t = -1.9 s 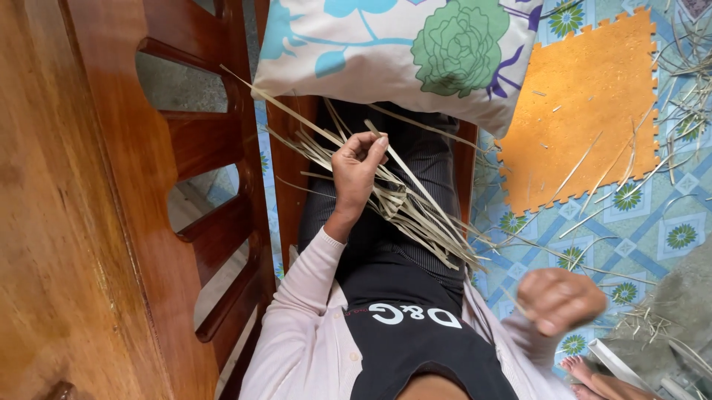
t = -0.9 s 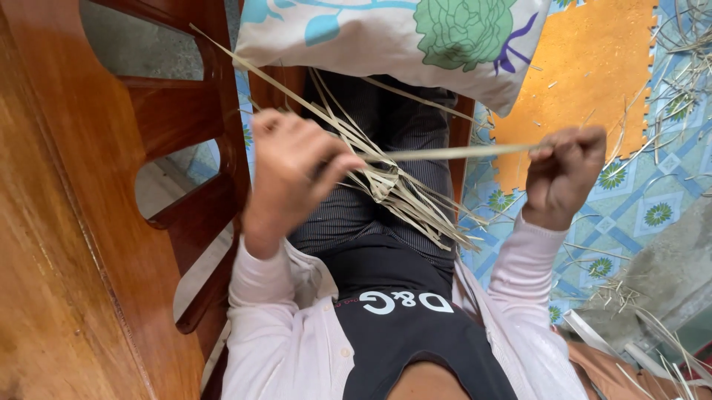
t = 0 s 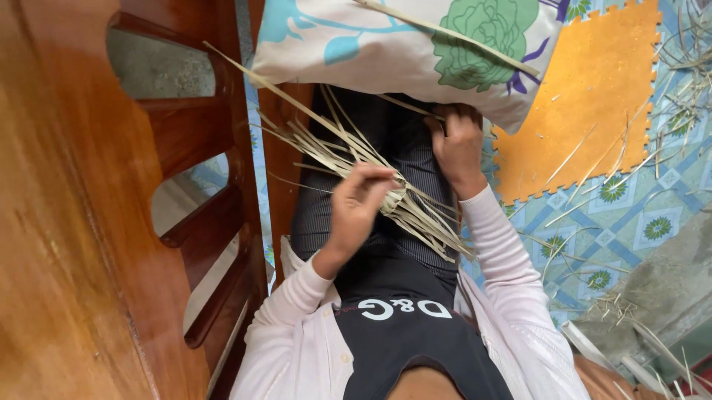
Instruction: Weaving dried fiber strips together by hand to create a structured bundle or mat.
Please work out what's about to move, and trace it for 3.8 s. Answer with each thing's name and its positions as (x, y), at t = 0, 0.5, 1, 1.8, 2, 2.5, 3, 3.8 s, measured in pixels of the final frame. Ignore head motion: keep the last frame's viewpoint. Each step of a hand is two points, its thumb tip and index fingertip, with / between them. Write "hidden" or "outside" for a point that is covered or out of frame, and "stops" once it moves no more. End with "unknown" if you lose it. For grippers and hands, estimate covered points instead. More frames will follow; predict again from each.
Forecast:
thin dried fiber strip: (421, 110) (378, 154) (388, 165) (424, 187) (418, 195) (398, 187) (398, 200) (403, 188)
left hand: (391, 182)/(393, 171) (415, 177)/(418, 172) (399, 163)/(395, 162) (422, 190)/(417, 194) (414, 206)/(410, 210) (398, 194)/(392, 198) (390, 205)/(382, 212) (388, 180)/(385, 186)
right hand: (424, 115)/(440, 110) (433, 193)/(434, 192) (408, 180)/(409, 162) (442, 170)/(440, 168) (484, 143)/(482, 145) (500, 129)/(500, 114) (575, 145)/(568, 151) (423, 207)/(423, 210)

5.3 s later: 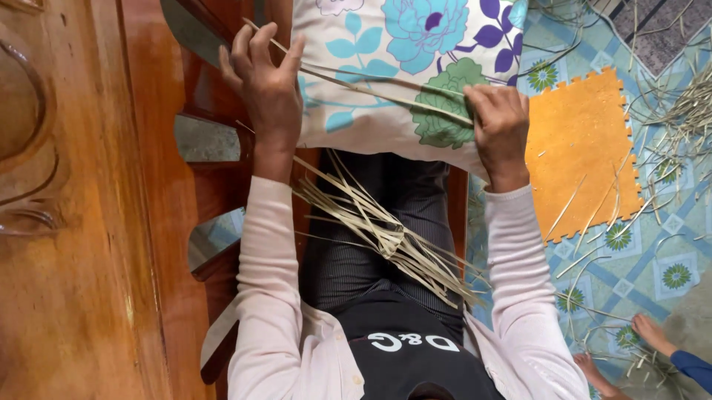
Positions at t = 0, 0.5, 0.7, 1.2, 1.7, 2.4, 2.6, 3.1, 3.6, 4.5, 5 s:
long dried fiber strip: (378, 94) (347, 163) (351, 170) (353, 192) (350, 177) (380, 98) (387, 95) (392, 92) (360, 111) hidden hidden
thin dried fiber strip: (373, 77) (363, 183) (355, 171) (360, 191) (364, 176) (382, 102) (380, 102) (380, 99) (370, 99) (348, 254) (385, 276)
left hand: (297, 48)/(299, 33) (425, 186)/(424, 169) (407, 188)/(410, 180) (384, 196)/(386, 193) (350, 167)/(350, 161) (322, 95)/(319, 91) (321, 94)/(318, 91) (319, 87)/(317, 82) (332, 159)/(324, 151) (293, 244)/(297, 244) (393, 274)/(389, 268)
right hand: (469, 97)/(465, 88) (433, 185)/(426, 172) (432, 209)/(435, 190) (438, 226)/(435, 226) (447, 198)/(448, 193) (435, 95)/(442, 91) (400, 95)/(407, 95) (411, 91)/(418, 92) (410, 115)/(416, 114) (415, 266)/(415, 264) (396, 272)/(400, 272)

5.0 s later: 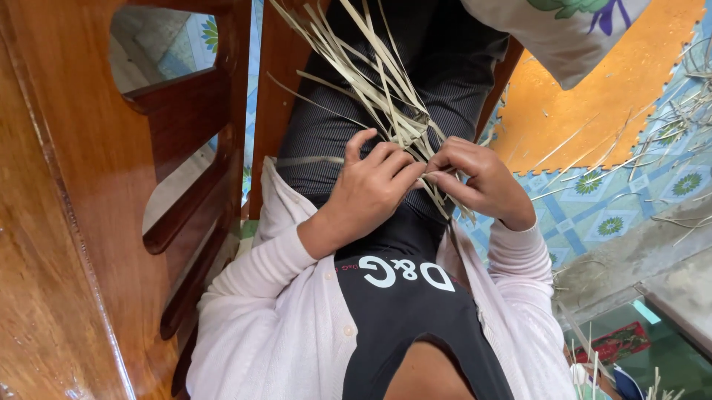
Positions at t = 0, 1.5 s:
thin dried fiber strip: (412, 176) (404, 119)
partly woven fiber bundle: (408, 130) (398, 110)
left hand: (425, 176)/(421, 167) (381, 138)/(365, 122)
right hand: (426, 174)/(430, 175) (431, 110)/(437, 111)

